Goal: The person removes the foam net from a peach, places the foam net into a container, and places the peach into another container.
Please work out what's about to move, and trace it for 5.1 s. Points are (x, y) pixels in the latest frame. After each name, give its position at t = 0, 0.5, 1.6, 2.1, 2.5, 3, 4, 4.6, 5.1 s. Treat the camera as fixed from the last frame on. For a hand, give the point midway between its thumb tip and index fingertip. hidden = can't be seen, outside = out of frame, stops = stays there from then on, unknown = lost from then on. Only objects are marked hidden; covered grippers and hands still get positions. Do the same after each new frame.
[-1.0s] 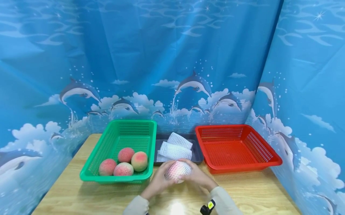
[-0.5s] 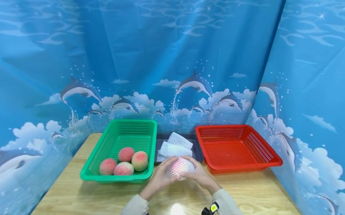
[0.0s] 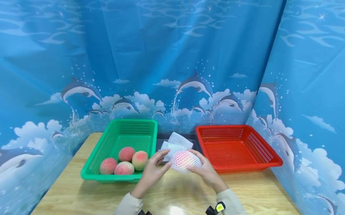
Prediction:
pink and yellow peach: (183, 161) (184, 159) (181, 163) (179, 164) (178, 164) (176, 167) (174, 168) (170, 166) (158, 165)
white foam net: (185, 161) (186, 160) (184, 163) (184, 164) (183, 165) (182, 168) (182, 168) (187, 165) (189, 158)
left hand: (171, 158) (169, 161) (171, 164) (173, 164) (173, 165) (173, 168) (173, 168) (170, 166) (159, 164)
right hand: (187, 158) (189, 157) (187, 160) (187, 161) (186, 161) (186, 163) (189, 164) (195, 160) (198, 154)

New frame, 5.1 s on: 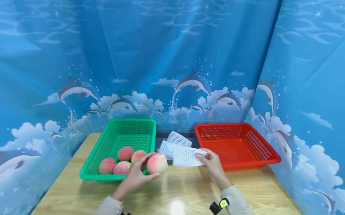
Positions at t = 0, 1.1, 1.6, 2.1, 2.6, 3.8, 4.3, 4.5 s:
pink and yellow peach: (157, 164) (120, 152) (113, 147) stops
white foam net: (188, 157) (181, 135) (178, 137) (178, 142) stops
left hand: (158, 163) (120, 150) (113, 144) (114, 144) (112, 145) (112, 147) (112, 149) (112, 151)
right hand: (197, 153) (189, 134) (184, 137) (184, 146) (184, 147) (187, 145) stops

